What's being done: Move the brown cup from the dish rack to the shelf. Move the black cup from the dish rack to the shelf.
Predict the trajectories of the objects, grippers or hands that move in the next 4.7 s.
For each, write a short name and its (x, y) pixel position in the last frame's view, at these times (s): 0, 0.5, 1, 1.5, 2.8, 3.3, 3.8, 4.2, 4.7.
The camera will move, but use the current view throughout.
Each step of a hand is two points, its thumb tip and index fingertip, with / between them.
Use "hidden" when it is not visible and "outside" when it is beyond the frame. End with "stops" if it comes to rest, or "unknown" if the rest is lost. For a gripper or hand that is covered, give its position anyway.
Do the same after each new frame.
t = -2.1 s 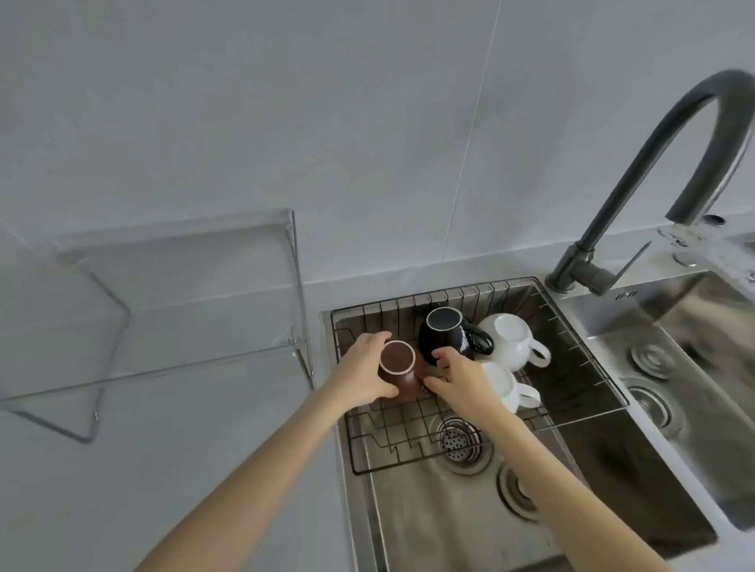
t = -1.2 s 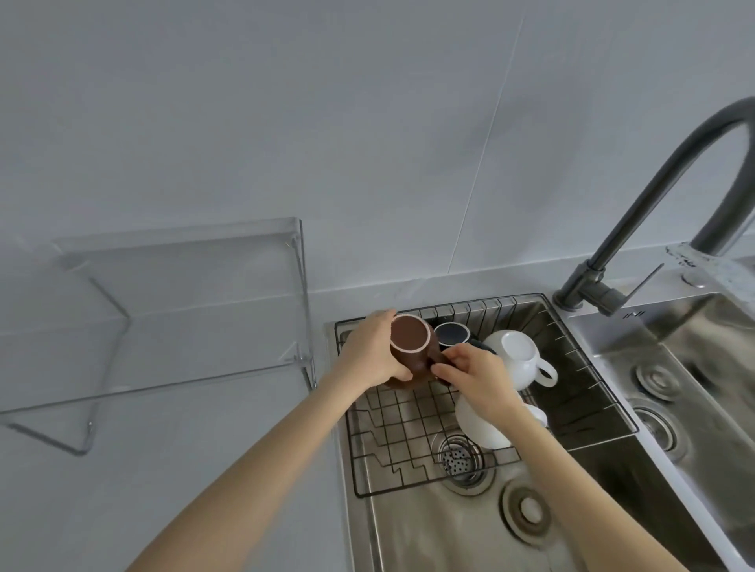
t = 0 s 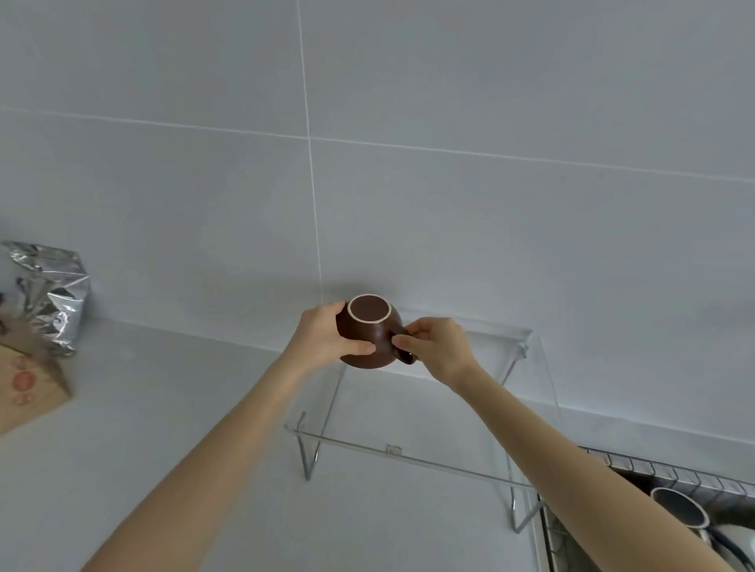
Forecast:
black cup: (683, 514) (683, 514) (683, 514) (683, 514) (667, 431) (419, 375) (355, 383) (353, 384) (338, 386)
left hand: (375, 352)/(365, 314) (372, 347)/(360, 314) (471, 350)/(452, 295) (682, 503)/(648, 432) (697, 476)/(652, 415) (443, 425)/(400, 380) (364, 423)/(332, 392) (363, 424)/(331, 392) (526, 435)/(497, 370)
right hand: (397, 339)/(400, 343) (392, 336)/(394, 336) (480, 338)/(474, 317) (716, 480)/(700, 455) (740, 448)/(741, 451) (465, 380)/(465, 384) (389, 382)/(389, 385) (388, 383)/(387, 381) (565, 398)/(558, 361)

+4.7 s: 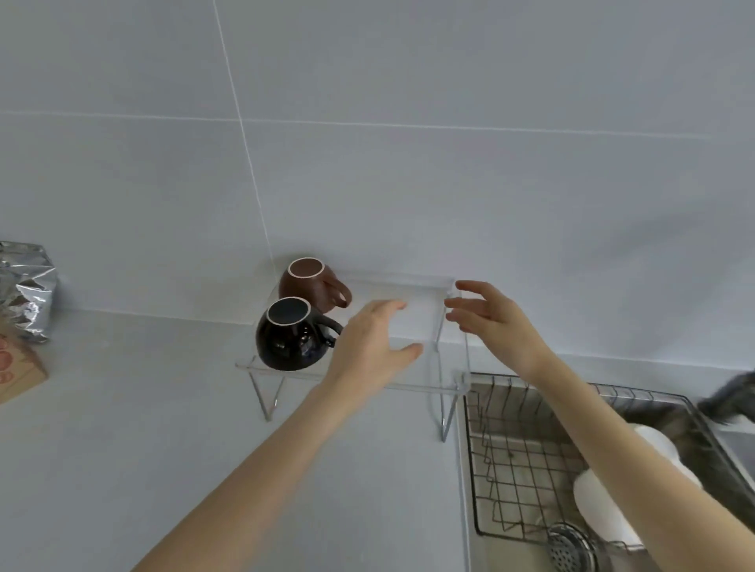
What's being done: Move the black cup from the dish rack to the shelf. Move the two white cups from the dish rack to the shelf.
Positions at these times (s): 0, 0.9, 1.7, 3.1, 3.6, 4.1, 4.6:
white cup: (606, 507) (634, 506) (611, 423) (413, 294) stops
left hand: (422, 342)/(403, 298) (627, 535)/(607, 470) (615, 459)/(588, 378) (417, 312)/(402, 280) (448, 307)/(423, 254) (621, 431)/(604, 384) (655, 477)/(624, 418)
right hand: (452, 311)/(449, 285) (683, 535)/(672, 510) (649, 437)/(650, 427) (442, 287)/(438, 282) (514, 303)/(507, 290) (668, 438)/(667, 417) (685, 479)/(684, 471)

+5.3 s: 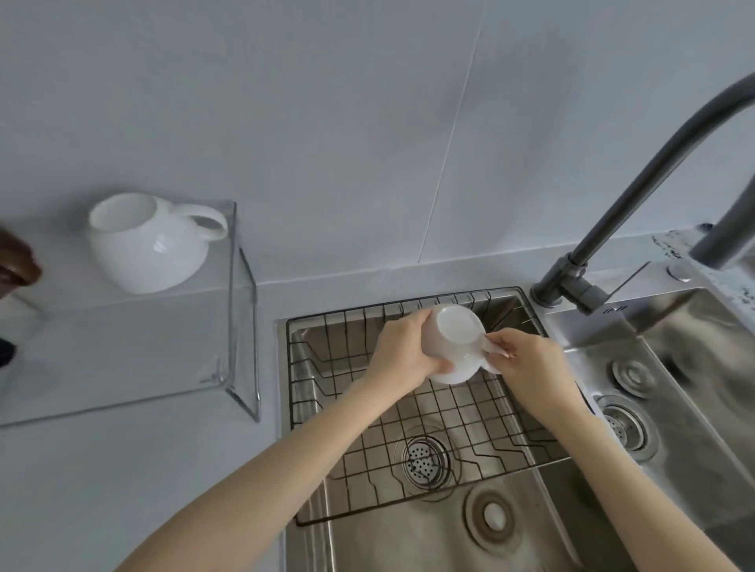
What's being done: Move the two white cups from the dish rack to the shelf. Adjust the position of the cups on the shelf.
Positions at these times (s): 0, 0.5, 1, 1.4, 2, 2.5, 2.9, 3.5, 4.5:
white cup: (455, 343) (267, 274) (119, 323) (123, 333) (107, 335) (102, 338) (77, 340) stops
left hand: (456, 366)/(439, 306) (251, 323)/(226, 246) (61, 386)/(86, 310) (99, 381)/(94, 315) (68, 379)/(90, 315) (74, 378)/(86, 305) (64, 246)/(42, 210) (126, 251)/(116, 229) (117, 244)/(99, 198)
right hand: (487, 348)/(482, 340) (301, 270)/(301, 273) (148, 307)/(158, 312) (150, 320)/(161, 321) (183, 310)/(179, 301) (189, 308)/(185, 289) (215, 226)/(207, 206) (215, 225)/(203, 219) (212, 233)/(211, 206)

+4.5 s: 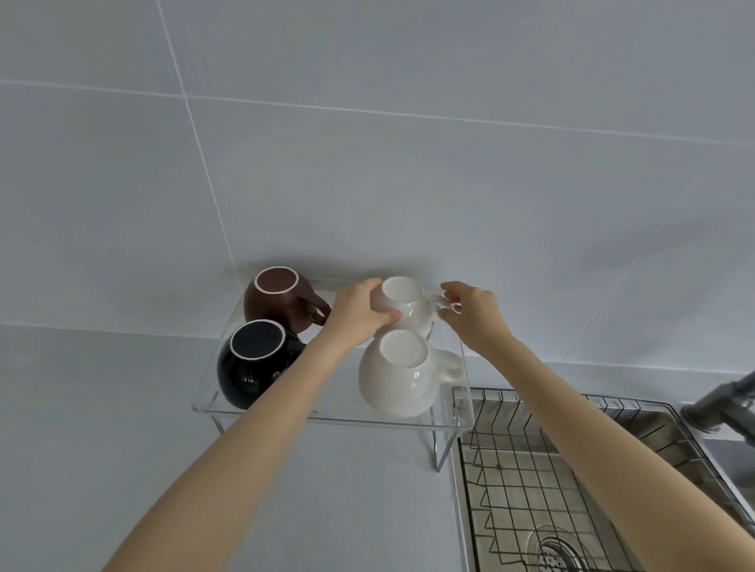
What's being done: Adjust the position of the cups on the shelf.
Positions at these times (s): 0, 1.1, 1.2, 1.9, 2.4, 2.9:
left hand: (401, 311)/(386, 278) (246, 385)/(257, 327) (248, 389)/(257, 328) (280, 312)/(282, 273) (285, 307)/(278, 277) (284, 308)/(274, 277)
right hand: (447, 312)/(443, 292) (317, 359)/(304, 360) (316, 361)/(303, 360) (326, 310)/(324, 313) (337, 300)/(324, 298) (338, 299)/(326, 300)

